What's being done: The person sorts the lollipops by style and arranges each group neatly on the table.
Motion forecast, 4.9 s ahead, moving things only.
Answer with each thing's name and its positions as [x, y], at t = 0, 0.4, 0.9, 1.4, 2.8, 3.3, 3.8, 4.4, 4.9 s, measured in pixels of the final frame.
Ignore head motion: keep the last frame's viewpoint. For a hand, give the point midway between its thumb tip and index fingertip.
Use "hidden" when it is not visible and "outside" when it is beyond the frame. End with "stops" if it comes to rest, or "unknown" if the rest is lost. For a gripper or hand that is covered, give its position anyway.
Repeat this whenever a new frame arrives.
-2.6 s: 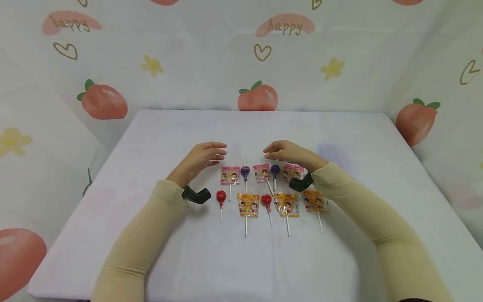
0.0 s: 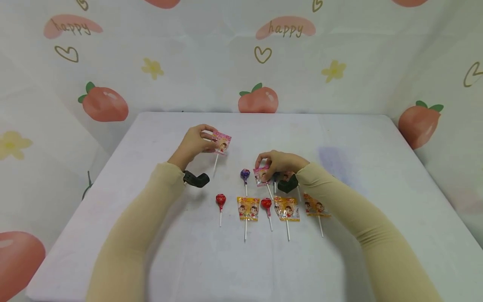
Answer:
pink-wrapped flat lollipop: [220, 144] [214, 125] [219, 139] [220, 142] stops
pink-wrapped flat lollipop: [263, 176] [263, 176] [263, 176] [263, 176] [263, 176] [263, 176] [263, 176] [263, 167] [262, 139]
left hand: [215, 138] [205, 120] [211, 134] [212, 137] [211, 144] stops
right hand: [257, 175] [257, 175] [257, 175] [257, 175] [257, 175] [257, 175] [259, 174] [259, 164] [259, 135]

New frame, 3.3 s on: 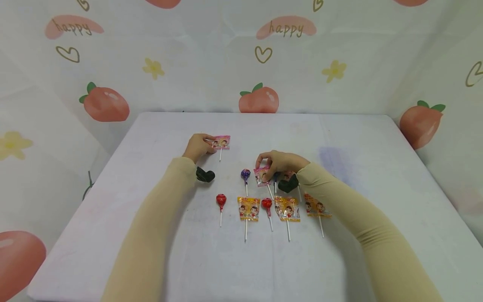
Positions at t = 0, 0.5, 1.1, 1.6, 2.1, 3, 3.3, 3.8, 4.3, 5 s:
pink-wrapped flat lollipop: [263, 176] [264, 176] [264, 167] [262, 139] [256, 127] [240, 139] [240, 141] stops
right hand: [257, 175] [259, 174] [259, 164] [259, 135] [252, 121] [239, 133] [240, 134] [239, 137] stops

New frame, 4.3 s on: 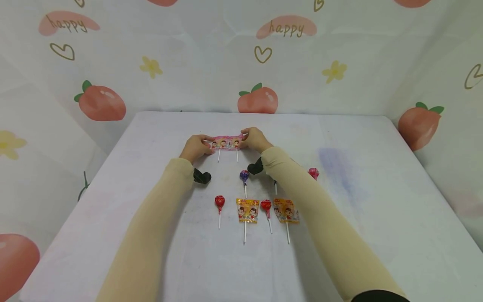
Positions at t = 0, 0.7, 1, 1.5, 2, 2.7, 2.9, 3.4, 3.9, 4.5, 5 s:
right hand: [237, 138] [237, 139] [239, 136] [257, 115] [287, 114] [292, 154] [290, 164] [289, 173] [289, 175] [290, 171] [291, 165]

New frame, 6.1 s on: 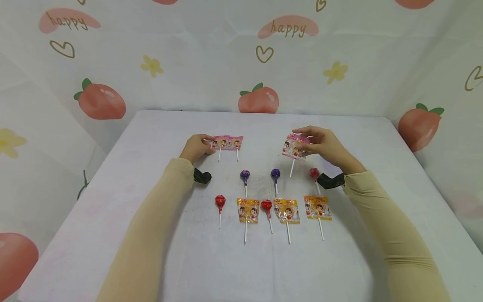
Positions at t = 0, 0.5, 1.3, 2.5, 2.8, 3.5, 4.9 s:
pink-wrapped flat lollipop: [296, 148] [283, 135] [258, 122] [253, 143] stops
right hand: [293, 140] [283, 128] [261, 114] [256, 136] [254, 137] [257, 141] [256, 144]

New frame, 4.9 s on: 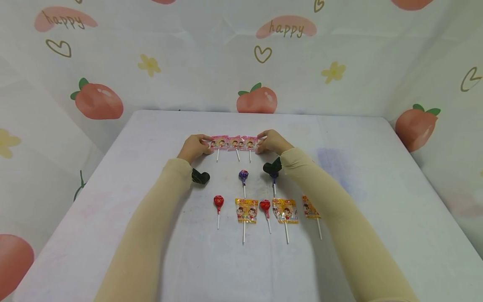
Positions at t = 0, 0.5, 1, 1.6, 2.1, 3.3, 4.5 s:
orange-wrapped flat lollipop: [310, 209] [310, 209] [310, 209] [310, 209] [310, 209] [316, 209] [318, 216]
right hand: [254, 144] [259, 138] [275, 126] [304, 147] [316, 184] [313, 213] [314, 222]

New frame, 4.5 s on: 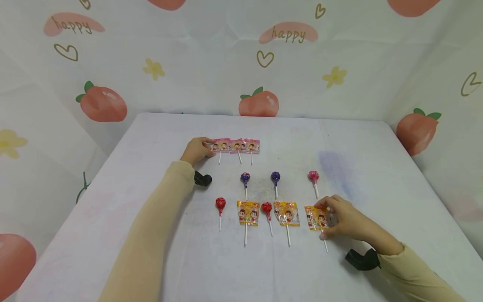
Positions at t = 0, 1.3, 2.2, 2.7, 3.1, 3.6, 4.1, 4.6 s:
orange-wrapped flat lollipop: [319, 218] [322, 219] [311, 186] [305, 142] [283, 126] [268, 134] [269, 145] [270, 146]
right hand: [315, 224] [319, 224] [309, 184] [303, 138] [284, 120] [268, 128] [269, 139] [270, 141]

